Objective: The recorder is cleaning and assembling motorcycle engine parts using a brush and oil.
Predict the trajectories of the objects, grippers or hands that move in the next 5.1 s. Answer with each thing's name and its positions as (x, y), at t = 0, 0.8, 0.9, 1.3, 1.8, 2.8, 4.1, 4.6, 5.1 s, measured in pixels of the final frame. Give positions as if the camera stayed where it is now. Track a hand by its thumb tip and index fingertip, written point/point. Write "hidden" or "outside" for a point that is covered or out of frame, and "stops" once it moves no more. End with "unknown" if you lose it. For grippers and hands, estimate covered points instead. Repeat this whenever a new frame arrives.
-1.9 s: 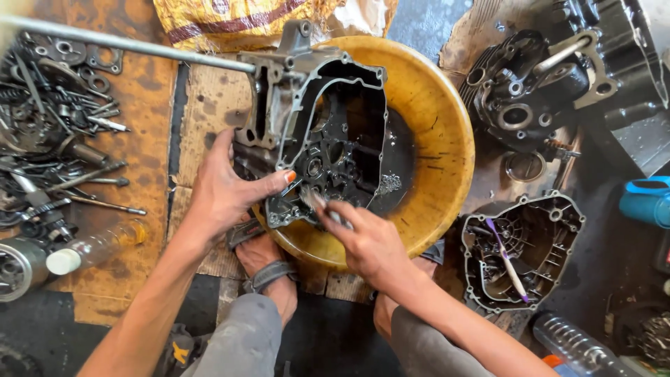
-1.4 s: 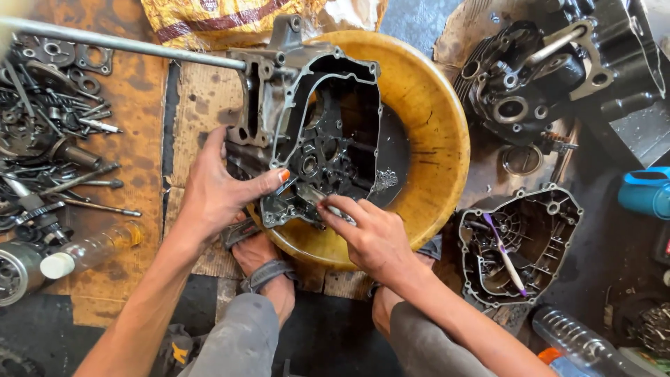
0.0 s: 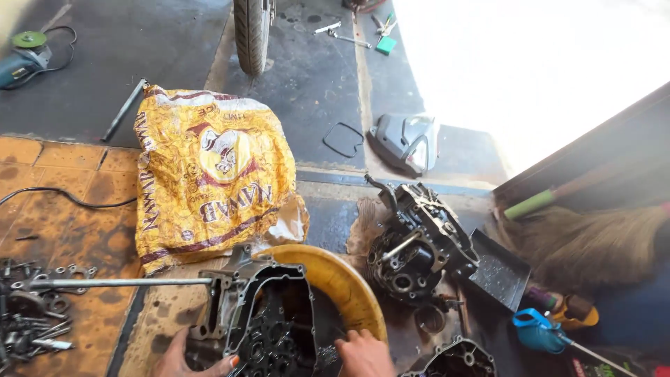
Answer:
grey metal crankcase half with long stud: (256, 319) (256, 315) (260, 318) (260, 311) (258, 304) (256, 311) (262, 303) (266, 309) (265, 314)
small flat cleaning brush: hidden (312, 315) (294, 320) (279, 315) (278, 312) (262, 313) hidden hidden (288, 303)
left hand: (230, 354)/(200, 326) (236, 351)/(207, 320) (237, 355)/(197, 318) (240, 349)/(202, 313) (238, 344)/(205, 310) (234, 346)/(202, 313) (229, 335)/(195, 312) (234, 334)/(210, 304) (245, 350)/(205, 313)
right hand: (340, 360)/(330, 344) (340, 339)/(317, 314) (321, 343)/(298, 321) (302, 344)/(280, 320) (300, 347)/(276, 327) (290, 327)/(261, 311) (332, 340)/(322, 332) (340, 310)/(330, 310) (310, 321)/(290, 303)

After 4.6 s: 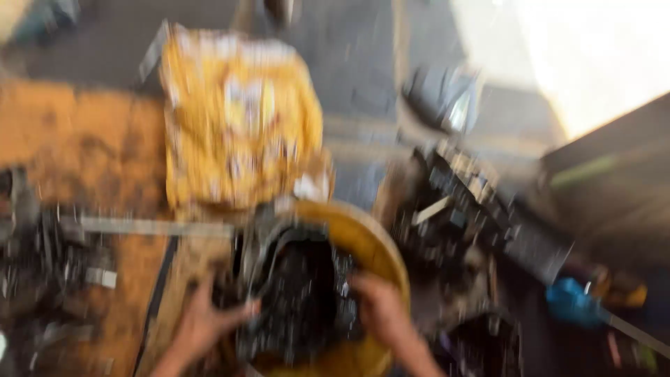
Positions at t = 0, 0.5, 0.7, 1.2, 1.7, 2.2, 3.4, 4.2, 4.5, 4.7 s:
small flat cleaning brush: hidden (309, 282) (311, 268) (308, 265) (307, 272) (305, 273) (340, 279) (324, 285) (322, 286) (312, 307)
left hand: (255, 308)/(235, 276) (265, 326)/(229, 285) (266, 324)/(233, 288) (264, 325)/(236, 291) (264, 325)/(233, 285) stops
right hand: (364, 292)/(353, 291) (332, 302)/(312, 283) (334, 294)/(317, 273) (334, 295)/(313, 274) (330, 303)/(311, 278) (318, 312)/(306, 283) (354, 313)/(336, 286) (338, 307)/(328, 289) (340, 315)/(320, 298) (336, 330)/(314, 310)

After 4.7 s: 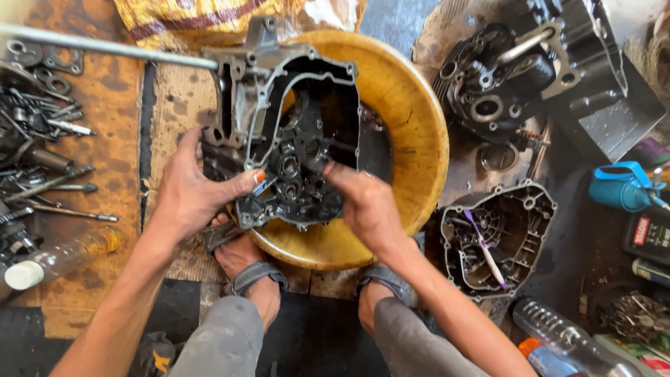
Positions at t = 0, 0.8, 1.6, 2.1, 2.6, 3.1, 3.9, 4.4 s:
small flat cleaning brush: (322, 164) (359, 169) (303, 189) (307, 191) stops
right hand: (351, 191)/(325, 168) (390, 204)/(366, 177) (339, 208)/(313, 195) (347, 224)/(317, 198) (347, 231)/(317, 199) (343, 225)/(316, 196) stops

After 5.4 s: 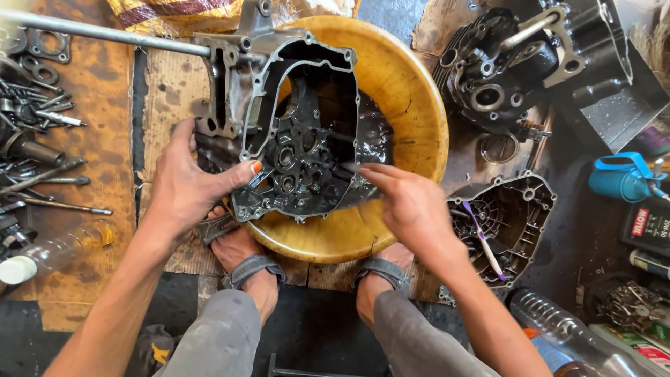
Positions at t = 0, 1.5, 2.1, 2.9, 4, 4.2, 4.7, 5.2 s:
grey metal crankcase half with long stud: (281, 119) (278, 121) (276, 117) (280, 119) (274, 120) (277, 119) (265, 139) (239, 188)
small flat cleaning brush: (356, 168) (325, 180) (347, 175) (319, 184) (373, 155) (381, 167) stops
left hand: (256, 171)/(216, 124) (257, 173)/(213, 121) (255, 169)/(214, 124) (260, 176)/(206, 123) (256, 173)/(210, 122) (255, 172)/(208, 120) (234, 173)/(202, 127) (73, 287)/(53, 289)
right hand: (394, 195)/(365, 172) (355, 194)/(327, 177) (366, 195)/(340, 180) (349, 196)/(321, 188) (402, 175)/(380, 153) (412, 185)/(413, 156) (416, 199)/(446, 156) (440, 155)/(460, 125)

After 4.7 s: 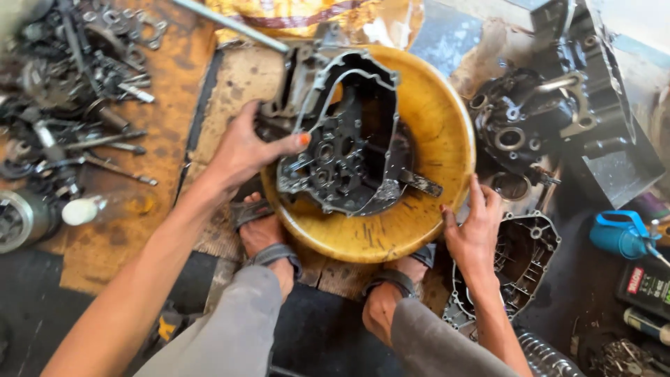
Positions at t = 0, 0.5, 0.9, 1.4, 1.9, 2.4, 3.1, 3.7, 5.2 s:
grey metal crankcase half with long stud: (333, 126) (300, 163) stops
dark rag with yellow and white print: (167, 327) (167, 327) (140, 347) (301, 293) (400, 287) hidden hidden hidden (328, 302)
left hand: (306, 146)/(276, 107) (133, 221)/(113, 219) (221, 317)/(197, 289) (283, 300)/(307, 273) (394, 296)/(399, 276) (414, 323)/(426, 310) (264, 304)/(268, 293) (258, 291)/(264, 276) (250, 286)/(261, 243)
right hand: (445, 210)/(479, 175) (467, 180)/(491, 156) (424, 187)/(439, 156) (405, 219)/(426, 188) (411, 208)/(431, 172) (412, 201)/(430, 168) (410, 200)/(434, 167) (412, 202)/(437, 170) (417, 211)/(440, 179)

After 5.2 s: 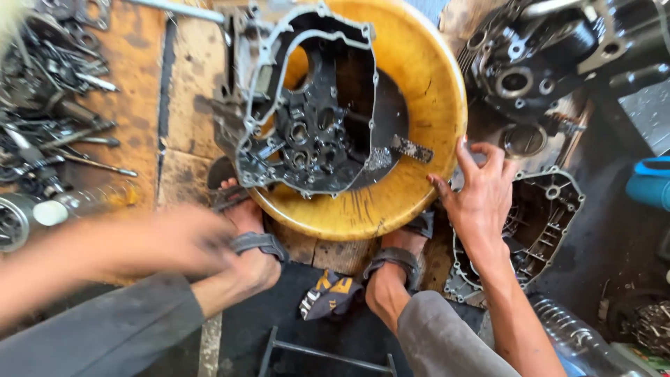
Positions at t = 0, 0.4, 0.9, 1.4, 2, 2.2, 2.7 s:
grey metal crankcase half with long stud: (296, 96) (296, 96) (304, 95) (320, 95) (326, 101) (314, 101) (289, 81)
left hand: (236, 284)/(248, 233) (240, 163)/(210, 101) (290, 162)/(237, 106) (353, 125)/(264, 37) (357, 130)/(269, 32) (343, 120)/(257, 20) (318, 95)/outside
right hand: (432, 181)/(459, 140) (438, 191)/(467, 153) (435, 189)/(460, 147) (436, 191)/(459, 150) (388, 189)/(384, 168) (371, 185)/(357, 166) (341, 192)/(340, 185)

